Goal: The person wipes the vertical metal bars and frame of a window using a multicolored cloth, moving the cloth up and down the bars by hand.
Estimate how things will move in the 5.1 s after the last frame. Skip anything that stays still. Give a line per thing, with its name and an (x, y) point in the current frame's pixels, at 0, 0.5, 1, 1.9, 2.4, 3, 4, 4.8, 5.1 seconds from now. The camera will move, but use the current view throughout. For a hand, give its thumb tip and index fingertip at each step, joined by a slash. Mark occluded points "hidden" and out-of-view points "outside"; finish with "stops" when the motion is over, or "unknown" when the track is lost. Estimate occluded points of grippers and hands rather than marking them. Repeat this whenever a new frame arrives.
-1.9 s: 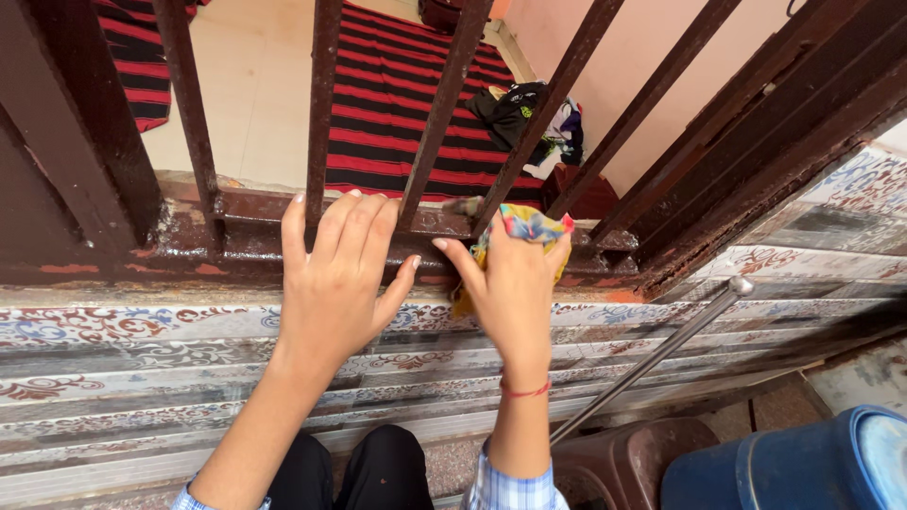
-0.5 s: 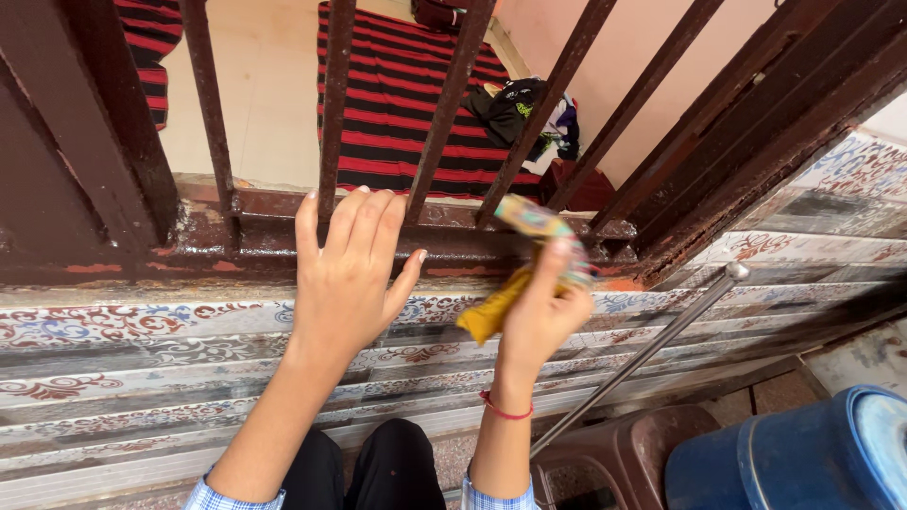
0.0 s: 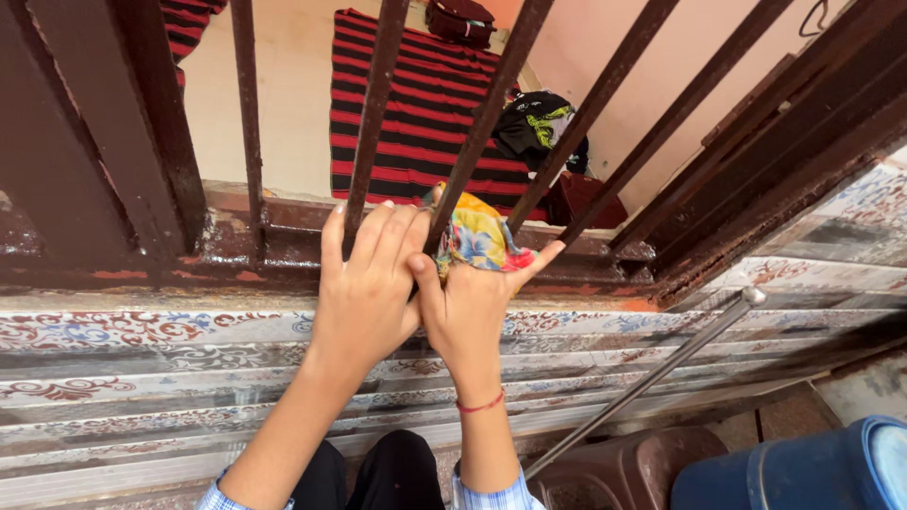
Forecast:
multicolored floral cloth: (475, 235) (474, 243) (483, 233) (539, 241) (403, 228) (400, 256) (418, 266) (345, 364) (307, 258)
left hand: (426, 264)/(418, 210) (425, 270)/(415, 211) (429, 276)/(417, 214) (356, 283)/(325, 216) (354, 285)/(324, 221) (349, 285)/(324, 219) (354, 348)/(347, 323) (398, 380)/(357, 347) (387, 317)/(388, 281)
right hand: (415, 247)/(444, 230) (407, 255)/(430, 259) (419, 224)/(452, 272) (555, 303)/(561, 250) (326, 216)/(361, 249) (342, 274)/(363, 244) (384, 301)/(393, 252) outside/(263, 375) (246, 502)/(246, 367)

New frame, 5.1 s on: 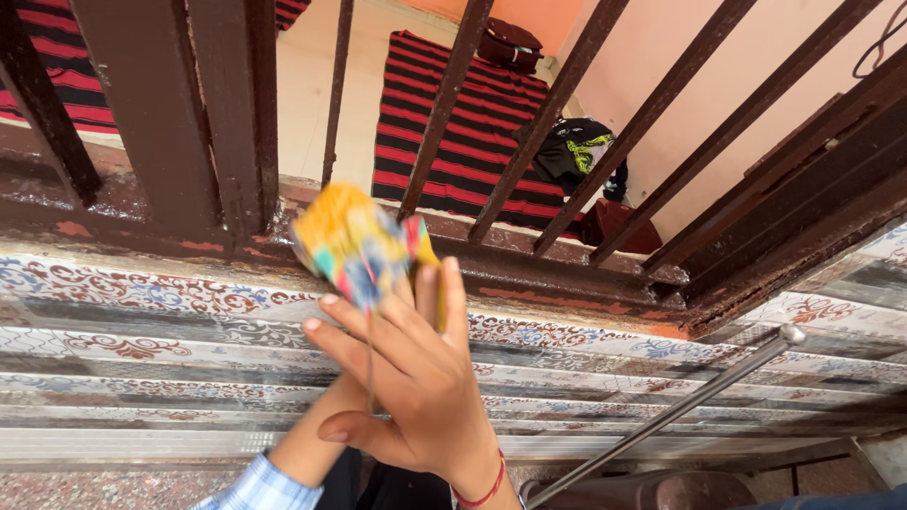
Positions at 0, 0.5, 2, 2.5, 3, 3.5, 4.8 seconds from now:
multicolored floral cloth: (360, 248) (420, 207) (433, 192) (441, 198) (407, 173) (418, 144) (419, 165)
left hand: (424, 310)/(430, 276) (448, 173)/(415, 145) (409, 96)/(446, 153) (413, 128)/(444, 169) (427, 205)/(427, 187) (433, 131)/(424, 104) (435, 185)/(424, 161)
right hand: (311, 433)/(317, 323) (622, 236)/(645, 202) (613, 177)/(571, 155) stops

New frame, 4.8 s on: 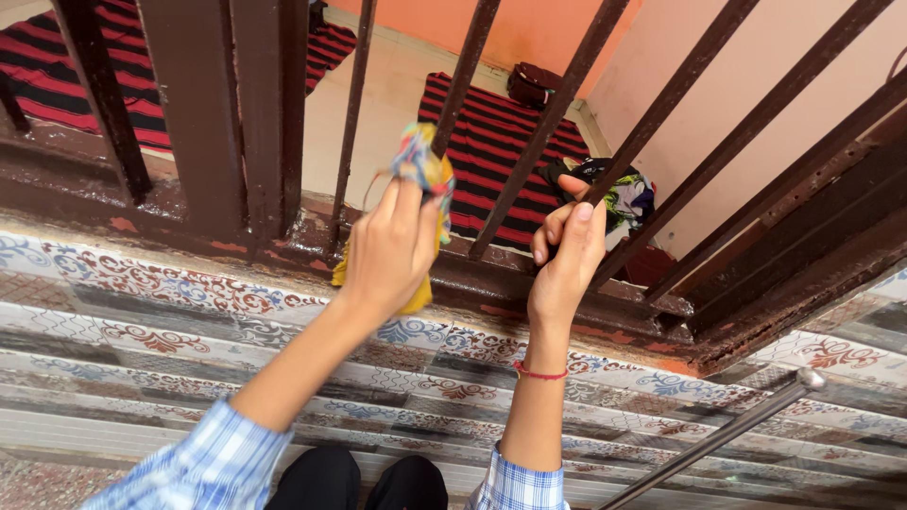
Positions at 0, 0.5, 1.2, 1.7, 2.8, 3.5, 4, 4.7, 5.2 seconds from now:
multicolored floral cloth: (422, 184) (444, 176) (480, 85) (446, 146) (434, 203) (480, 39) (496, 67) (475, 138) (542, 52)
left hand: (436, 203)/(428, 182) (434, 106)/(466, 140) outside/(516, 11) (438, 66)/(471, 115) (416, 140)/(450, 179) outside/(521, 3) outside/(508, 5) (465, 90)/(471, 93) outside

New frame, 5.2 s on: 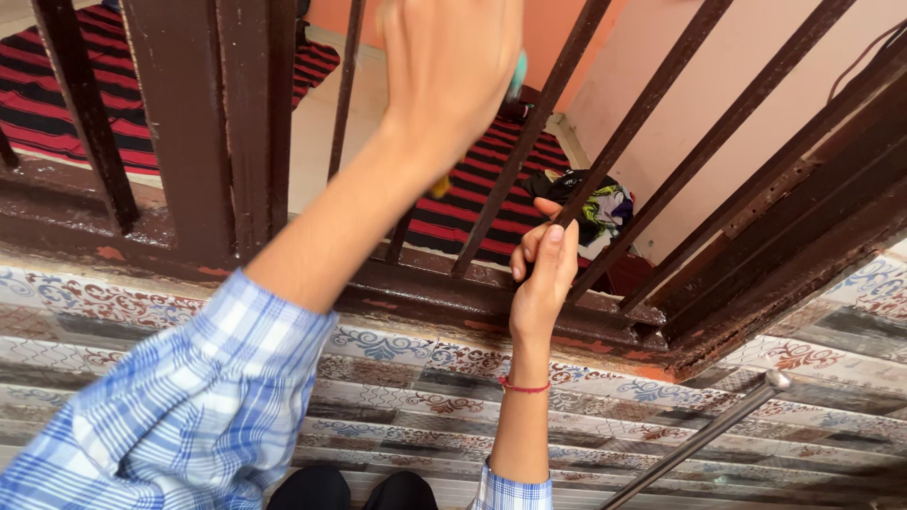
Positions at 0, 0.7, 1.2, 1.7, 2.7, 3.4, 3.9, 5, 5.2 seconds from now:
multicolored floral cloth: (514, 76) (480, 72) (479, 78) (465, 144) (428, 213) hidden hidden (434, 210) (430, 223)
left hand: outside/(492, 16) outside/(508, 11) outside/(491, 22) (443, 60)/(478, 95) (429, 189)/(419, 186) unknown

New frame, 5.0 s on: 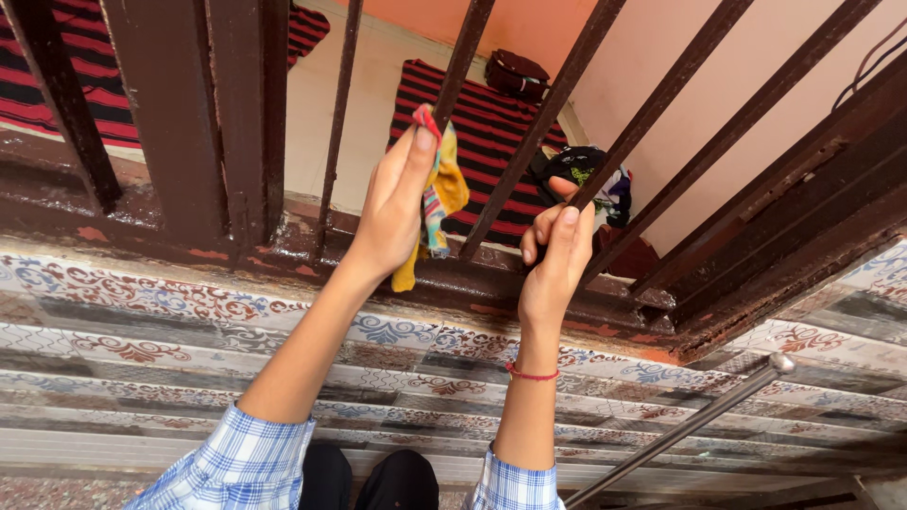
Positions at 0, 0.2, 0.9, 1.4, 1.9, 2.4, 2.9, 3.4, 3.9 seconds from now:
multicolored floral cloth: (439, 191) (435, 205) (438, 294) (489, 352) (525, 266) (456, 188) (477, 166) (506, 131) (519, 128)
left hand: (421, 133)/(449, 158) (409, 152)/(445, 164) (373, 268)/(435, 241) (482, 301)/(490, 293) (437, 179)/(416, 139) (416, 204)/(405, 177) (415, 199)/(407, 168) stops
right hand: (577, 207)/(553, 183) (577, 206)/(554, 182) (537, 298)/(551, 270) (533, 387)/(498, 338) (501, 282)/(510, 262) (478, 164)/(487, 144) (516, 101)/(507, 94) (607, 68)/(548, 69) (591, 60)/(592, 28)

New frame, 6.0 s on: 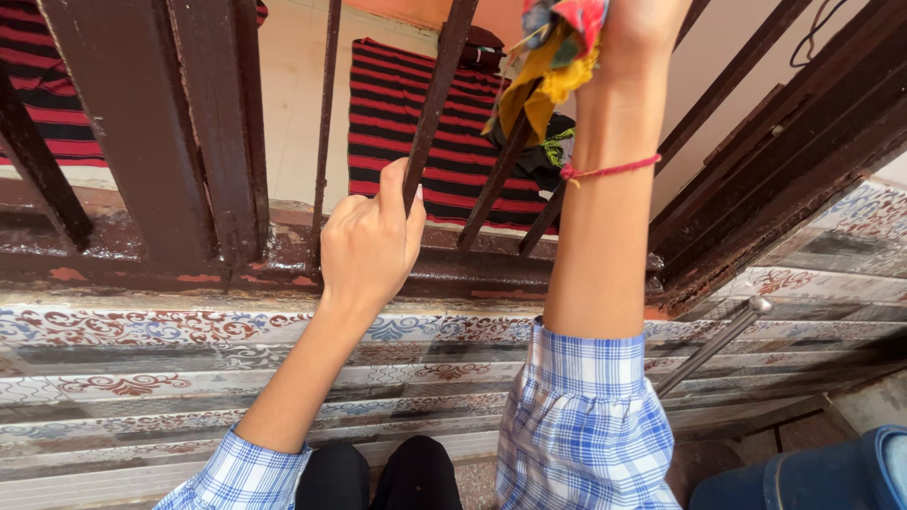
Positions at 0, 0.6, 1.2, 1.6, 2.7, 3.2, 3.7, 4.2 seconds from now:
multicolored floral cloth: (550, 57) hidden hidden (524, 90) hidden hidden (511, 95) (496, 127)

